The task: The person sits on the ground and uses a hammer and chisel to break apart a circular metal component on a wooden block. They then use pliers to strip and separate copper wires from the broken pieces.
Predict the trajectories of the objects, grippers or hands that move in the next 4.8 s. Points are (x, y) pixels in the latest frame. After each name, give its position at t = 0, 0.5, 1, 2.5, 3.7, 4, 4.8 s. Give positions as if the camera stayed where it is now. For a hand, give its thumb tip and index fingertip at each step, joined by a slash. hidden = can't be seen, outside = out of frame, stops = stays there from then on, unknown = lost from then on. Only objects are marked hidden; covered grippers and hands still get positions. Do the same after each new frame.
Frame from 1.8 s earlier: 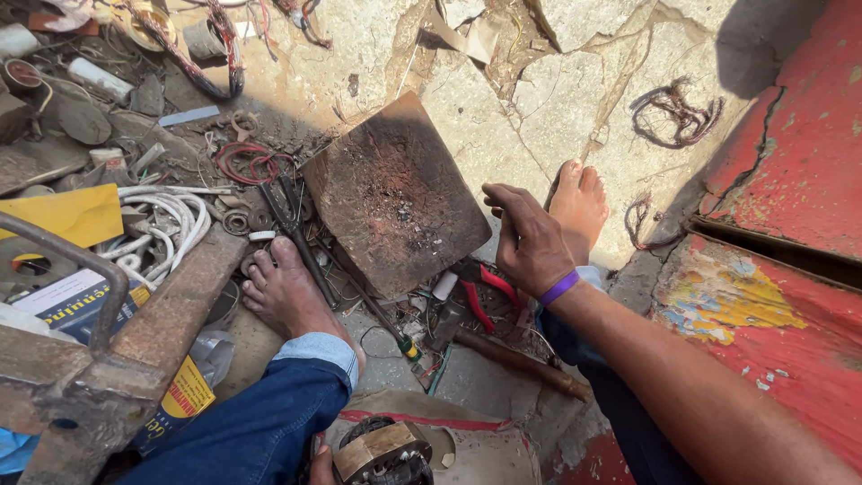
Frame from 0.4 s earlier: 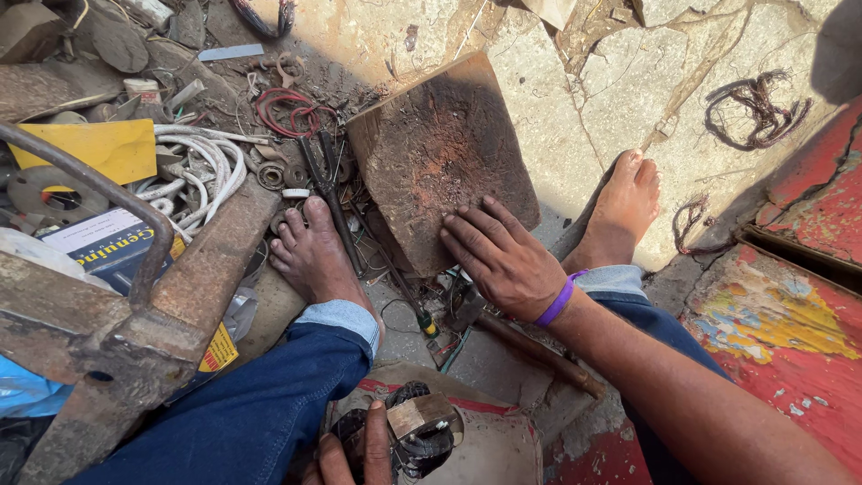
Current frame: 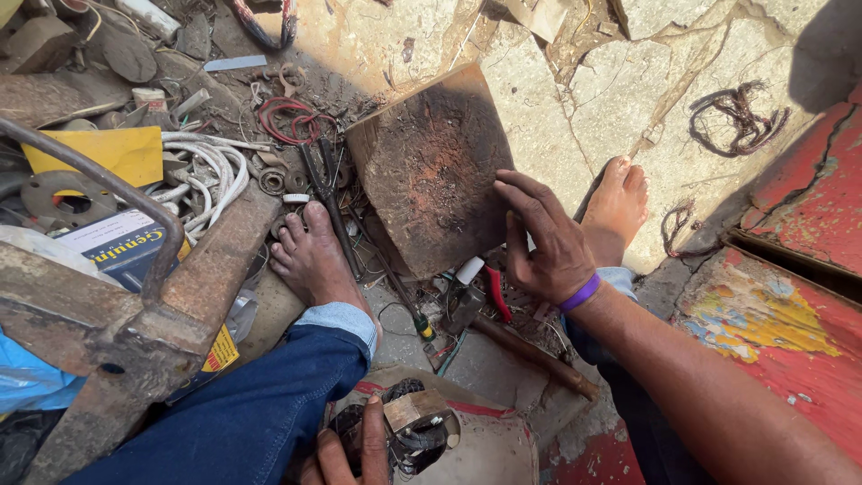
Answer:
square wooden block: (434, 172) (435, 170) (421, 177) (420, 171) (429, 216) stops
round motor stator with dark windings: (399, 428) (371, 418) (385, 436) (386, 411) (399, 404) stops
left hand: (335, 294)/(329, 266) (349, 376)/(350, 336) (362, 419)/(364, 370) (361, 479)/(352, 381) outside outside outside
right hand: (513, 218)/(499, 183) (492, 246)/(491, 190) (478, 251)/(471, 201) (478, 280)/(463, 257) outside outside unknown

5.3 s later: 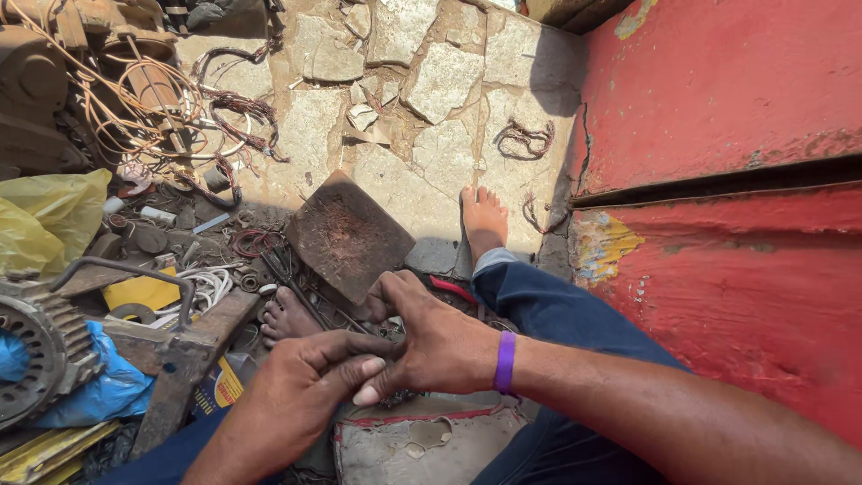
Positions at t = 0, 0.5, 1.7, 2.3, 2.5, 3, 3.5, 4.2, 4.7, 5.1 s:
left hand: (371, 368)/(389, 355) (350, 352)/(351, 336) (350, 289)/(345, 259) (347, 305)/(370, 278) (333, 286)/(352, 267) (332, 278)/(355, 256) (334, 283)/(351, 264) (342, 281)/(348, 260) (335, 271)/(347, 268) (346, 296)/(350, 305)
right hand: (377, 402)/(385, 322) (374, 199)/(397, 152) (367, 334)/(371, 307) (385, 318)/(341, 303) (366, 307)/(342, 292) (365, 317)/(329, 296) (377, 314)/(356, 299) (350, 286)/(350, 291) (354, 326)/(349, 305) (366, 278)/(373, 282)

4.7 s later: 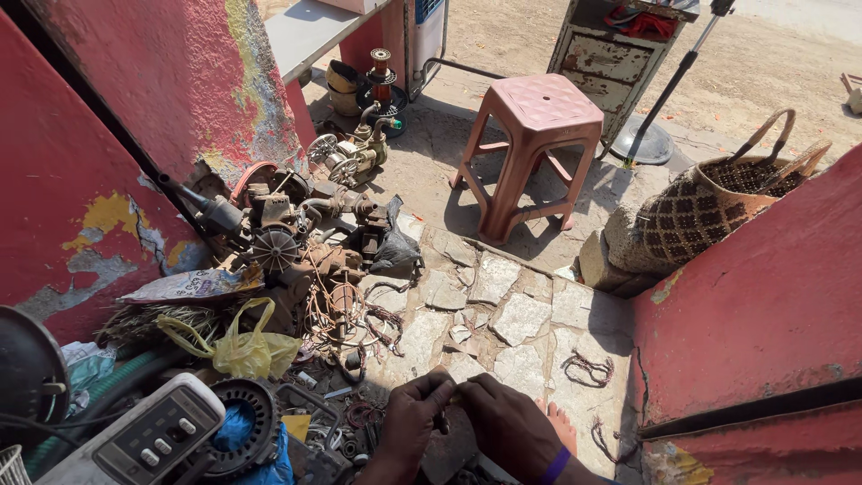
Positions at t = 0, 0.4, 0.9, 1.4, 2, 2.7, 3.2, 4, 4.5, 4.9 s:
right hand: (464, 412)/(462, 396) (467, 399)/(470, 406) (457, 405)/(460, 389) (465, 391)/(465, 392) (459, 391)/(464, 381) (469, 390)/(467, 373) (471, 390)/(468, 371) (462, 395)/(453, 373) (472, 377)/(462, 373) (467, 383)/(467, 378)

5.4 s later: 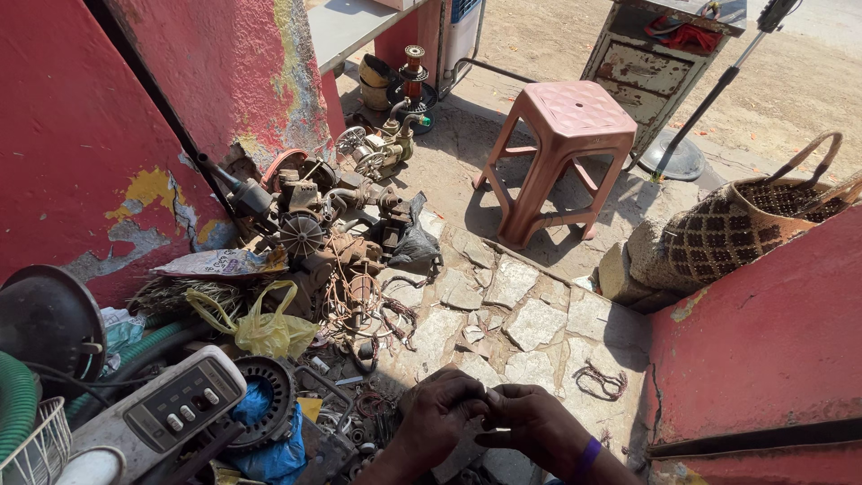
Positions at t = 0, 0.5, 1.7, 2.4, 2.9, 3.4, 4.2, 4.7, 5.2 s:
round motor stator with dark windings: hidden hidden hidden hidden outside outside outside (470, 426) (450, 388)
left hand: (482, 408)/(484, 397) (477, 385)/(479, 391) (493, 398)/(488, 367) (501, 403)/(506, 400) outside outside outside (468, 430)/(453, 439) (443, 397)/(444, 406)
right hand: (494, 390)/(479, 399) (486, 393)/(482, 381) (488, 397)/(483, 382) (519, 371)/(521, 383) (752, 353)/(744, 395) (742, 390)/(760, 392) (580, 336)/(596, 329) (561, 377)/(568, 372) (474, 327)/(475, 326)

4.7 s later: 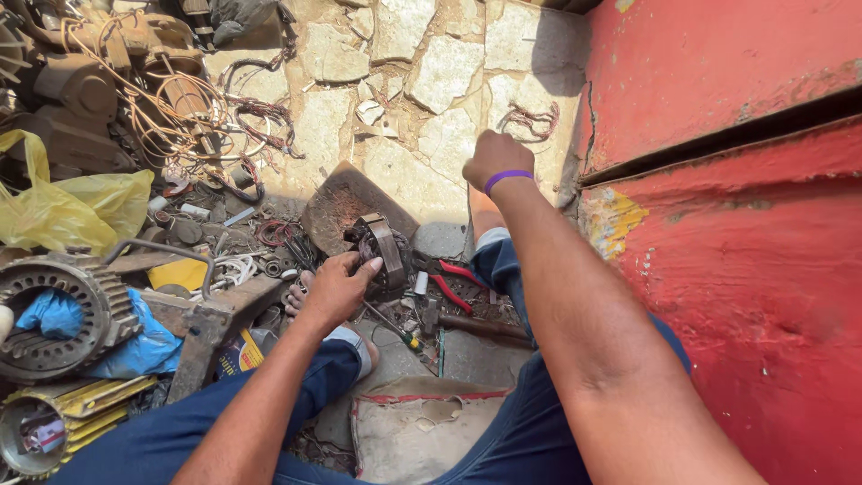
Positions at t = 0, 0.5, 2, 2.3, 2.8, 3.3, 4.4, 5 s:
round motor stator with dark windings: (379, 256) (349, 219) (360, 234) (372, 212) (352, 235) (339, 233) (353, 224) (339, 217)
left hand: (375, 264)/(365, 274) (341, 233)/(348, 240) (342, 264)/(371, 207) (362, 202)/(393, 174) (344, 213)/(347, 185) (338, 257)/(317, 245) (372, 249)/(334, 218) (282, 222)/(270, 216)
right hand: (475, 164)/(484, 154) (372, 124)/(373, 121) (382, 363)/(371, 323) (375, 367)/(363, 325) (376, 368)/(370, 326) (371, 372)/(356, 329) (397, 363)/(365, 335) (401, 355)/(364, 312)

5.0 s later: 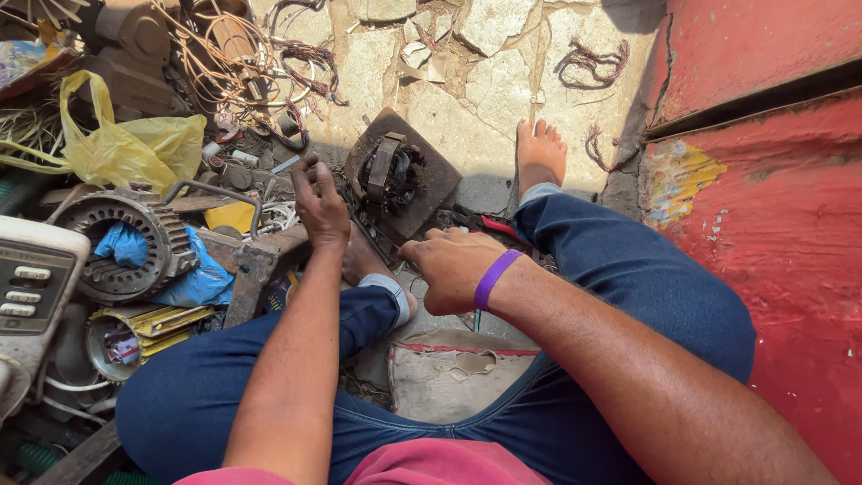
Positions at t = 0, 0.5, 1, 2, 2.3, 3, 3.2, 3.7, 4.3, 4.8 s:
round motor stator with dark windings: (391, 174) (391, 174) (391, 174) (376, 153) (383, 149) (383, 149) (381, 148) (386, 142) (382, 160) (382, 160)
forked metal rod tool: (366, 236) (347, 218) (353, 206) (456, 168) (452, 174) (415, 149) (409, 146) (414, 138) (399, 158) (399, 158)
left hand: (327, 168)/(317, 162) (342, 202)/(335, 211) (333, 204)/(322, 207) (373, 147)/(346, 134) (383, 148)/(354, 136) (386, 141)/(365, 140) (384, 128)/(364, 135) (396, 116)/(372, 128) (349, 85)/(326, 121) outside
right hand: (440, 296)/(404, 253) (429, 298)/(400, 245) (424, 270)/(427, 246) (458, 196)/(473, 195) (458, 189)/(471, 195) (431, 128)/(437, 128) (434, 120)/(441, 130) (452, 106)/(450, 112) (501, 101)/(495, 106) (583, 215)/(543, 181)

